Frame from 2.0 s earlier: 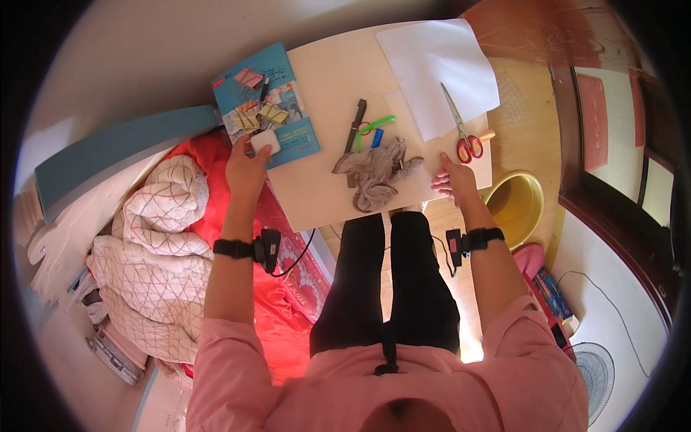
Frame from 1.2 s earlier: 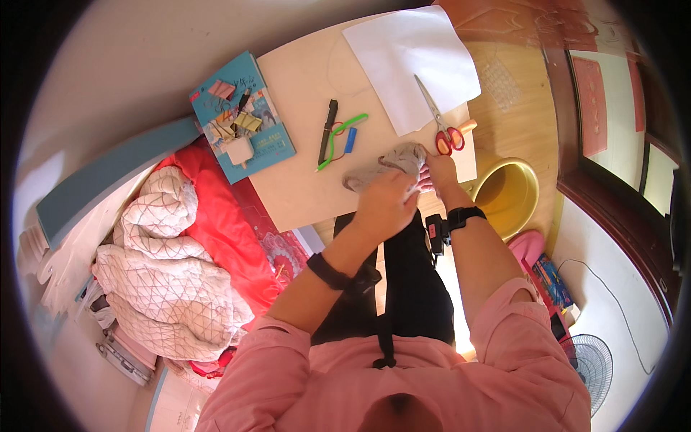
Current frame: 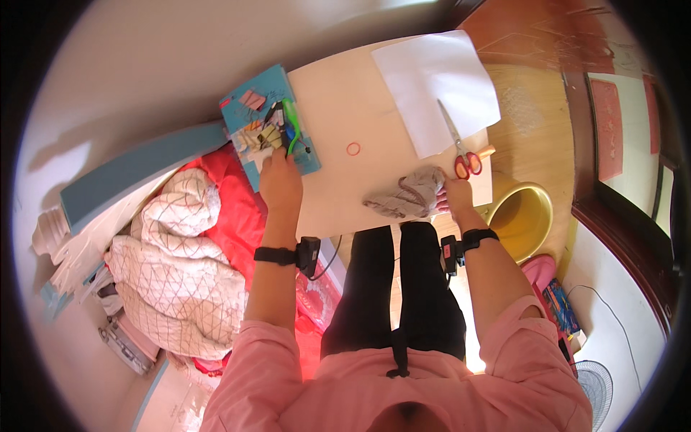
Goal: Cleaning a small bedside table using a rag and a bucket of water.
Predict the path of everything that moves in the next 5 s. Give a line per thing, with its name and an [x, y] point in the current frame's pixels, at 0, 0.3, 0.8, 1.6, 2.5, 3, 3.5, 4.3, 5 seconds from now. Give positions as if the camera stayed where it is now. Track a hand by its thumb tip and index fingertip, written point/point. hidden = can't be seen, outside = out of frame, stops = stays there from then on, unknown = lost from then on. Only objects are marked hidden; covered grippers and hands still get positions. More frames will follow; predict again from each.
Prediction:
gray rag: [412, 194] [412, 194] [412, 194] [395, 197] [403, 199] stops
red-handled scissors: [460, 147] [460, 147] [460, 147] [456, 142] [362, 167] [331, 176] [241, 134] [248, 148] [248, 148]
orange scrap: [486, 151] [486, 151] [486, 151] [486, 152] [418, 156] [363, 163] [427, 157] [452, 156] [452, 156]
white paper sheets: [436, 89] [436, 89] [436, 89] [436, 89] [436, 89] [436, 89] [436, 89] [436, 89] [414, 112]
left hand: [288, 159]/[281, 154] [300, 155]/[296, 155] [395, 132]/[391, 131] [439, 200]/[443, 198] [385, 189]/[389, 178] [341, 192]/[362, 174] [252, 151]/[241, 152] [316, 182]/[316, 175] [371, 143]/[360, 140]
right hand: [440, 168]/[437, 195] [438, 168]/[437, 196] [436, 169]/[435, 197] [461, 163]/[469, 161] [386, 207]/[378, 187] [368, 171]/[365, 161] [432, 155]/[431, 152] [487, 107]/[493, 104] [455, 144]/[454, 136]

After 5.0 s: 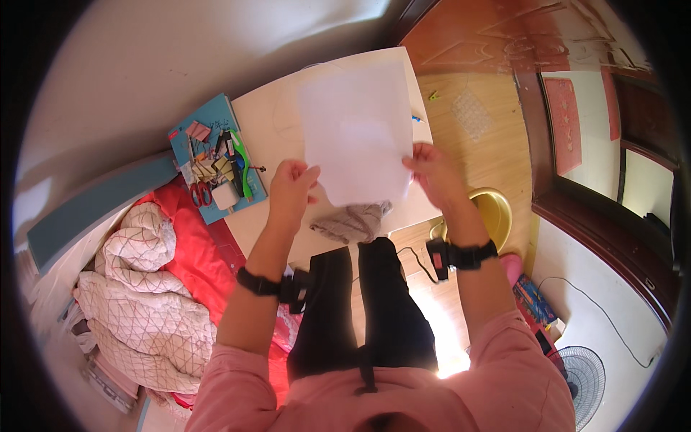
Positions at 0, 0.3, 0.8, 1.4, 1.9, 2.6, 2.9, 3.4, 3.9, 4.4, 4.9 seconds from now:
orange scrap: [398, 172] [398, 172] [398, 172] [398, 172] [398, 172] [398, 172] [398, 172] [401, 173] [399, 207] [400, 191] [400, 191]
white paper sheets: [356, 132] [348, 203] [300, 256] [308, 283] [311, 299] [274, 290] [327, 267] [469, 234] [472, 232] [462, 231] [456, 224]
blue pencil: [416, 118] [416, 118] [416, 118] [381, 111] [243, 180] [222, 167] [222, 167] hidden hidden hidden hidden
left hand: [314, 167]/[304, 165] [311, 230]/[306, 226] [285, 292]/[280, 270] [289, 307]/[287, 289] [295, 317]/[293, 301] [263, 314]/[260, 295] [300, 288]/[299, 270] [392, 174]/[382, 167] [384, 209]/[384, 201] [375, 168]/[380, 140] [376, 170]/[377, 159]
right hand: [400, 161]/[399, 152] [400, 227]/[394, 214] [357, 276]/[344, 264] [404, 110]/[406, 104] [265, 181]/[273, 180] [294, 242]/[297, 247] [375, 281]/[377, 260] [490, 265]/[496, 254] [495, 263]/[499, 252] [486, 259]/[490, 247] [484, 255]/[488, 240]

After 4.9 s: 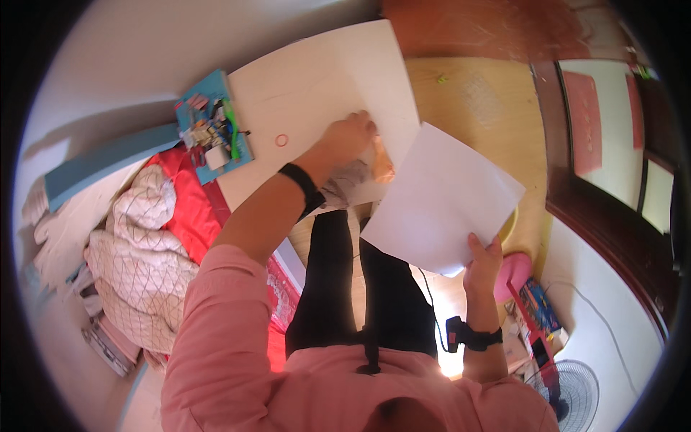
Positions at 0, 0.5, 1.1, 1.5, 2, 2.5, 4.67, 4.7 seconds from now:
white paper sheets: [444, 200] [437, 198] [423, 195] [401, 184] [407, 183] [422, 190] [177, 137] [180, 135]
bunch of silver coins: [369, 130] [292, 129] [211, 137] hidden hidden hidden [199, 142] [199, 142]
left hand: [365, 139]/[366, 129] [380, 137]/[383, 128] [217, 136]/[217, 132] [188, 142]/[188, 138] [198, 141]/[200, 137] [342, 122]/[337, 119] [189, 147]/[196, 144] [188, 147]/[195, 143]
right hand: [472, 237]/[479, 222] [471, 233]/[480, 219] [461, 229]/[468, 213] [438, 218]/[447, 201] [444, 220]/[455, 205] [455, 232]/[465, 219] [328, 90]/[326, 84] [328, 89]/[327, 84]

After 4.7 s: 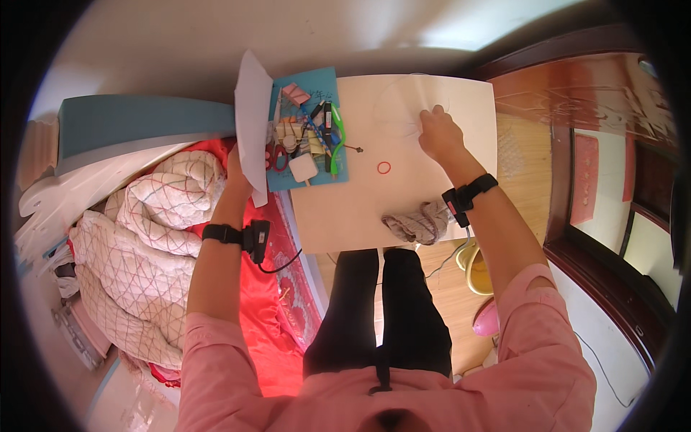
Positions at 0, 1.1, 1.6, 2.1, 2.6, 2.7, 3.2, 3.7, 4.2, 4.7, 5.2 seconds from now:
white charger plug: [303, 167] [303, 167] [303, 170] [242, 136] [264, 123] [265, 122] [266, 113] stops
white paper sheets: [254, 125] [257, 126] [272, 128] [283, 139] [280, 138] [280, 137] [272, 137] stops
thin white string: [399, 110] [316, 133] hidden hidden hidden hidden [310, 115] [214, 128] [228, 151] hidden hidden
left hand: [250, 142]/[258, 140] [263, 148]/[253, 140] [268, 154]/[266, 136] [269, 152]/[268, 133] [262, 157]/[263, 141] [259, 158]/[259, 141] [300, 161]/[301, 157] [157, 246]/[158, 194] [163, 225]/[187, 198] [174, 157]/[194, 136] [345, 172]/[340, 162]
right hand: [429, 129]/[427, 123] [323, 150]/[316, 141] [322, 178]/[313, 163] [259, 157]/[274, 116] [279, 123]/[285, 116] [283, 125]/[287, 121] [302, 207]/[301, 206] [308, 238]/[299, 216] [423, 244]/[423, 238] [453, 232]/[451, 228] [470, 217]/[478, 212]

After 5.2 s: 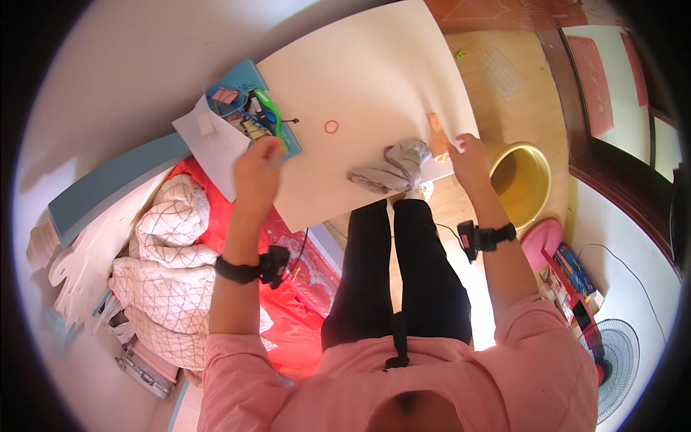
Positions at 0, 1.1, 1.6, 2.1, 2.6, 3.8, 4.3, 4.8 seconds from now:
gray rag: [393, 167] [312, 174] [316, 167] [314, 101] [330, 101] [448, 54] [372, 19] [310, 50]
left hand: [279, 149]/[274, 141] [335, 193]/[310, 173] [335, 183]/[309, 166] [334, 100]/[305, 87] [348, 117]/[327, 93] [457, 50]/[450, 47] [393, 38]/[392, 21] [335, 69]/[334, 63]
right hand: [449, 146]/[458, 139] [335, 128]/[336, 124] [314, 108]/[317, 99] [455, 128]/[457, 126] [425, 96]/[438, 98] [435, 135]/[438, 140] [427, 133]/[430, 140] [421, 135]/[425, 141]

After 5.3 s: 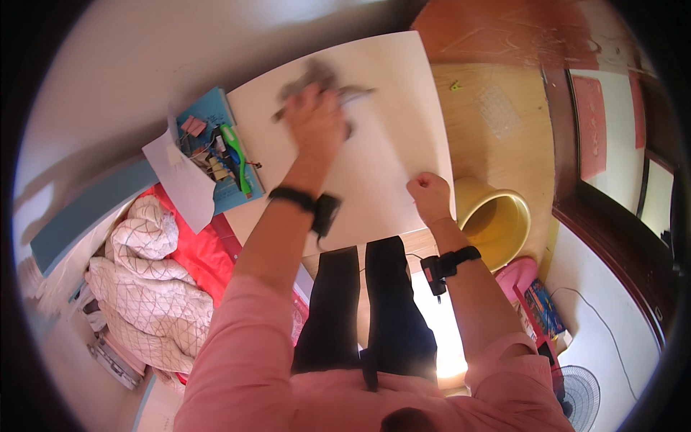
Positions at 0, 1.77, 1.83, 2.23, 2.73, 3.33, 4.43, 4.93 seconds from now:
gray rag: [318, 95] [370, 116] [382, 84] [389, 202] [428, 159] [434, 191] [267, 237] [256, 230]
left hand: [338, 106]/[335, 97] [387, 116]/[389, 107] [402, 89]/[402, 82] [392, 217]/[398, 212] [432, 173]/[440, 164] [435, 204]/[440, 197] [274, 232]/[270, 223] [255, 225]/[251, 214]
right hand: [410, 185]/[413, 190] [405, 185]/[410, 190] [404, 184]/[409, 190] [455, 209]/[459, 221] [463, 286]/[464, 294] [472, 283]/[474, 290] [451, 276]/[453, 283] [447, 277]/[449, 282]

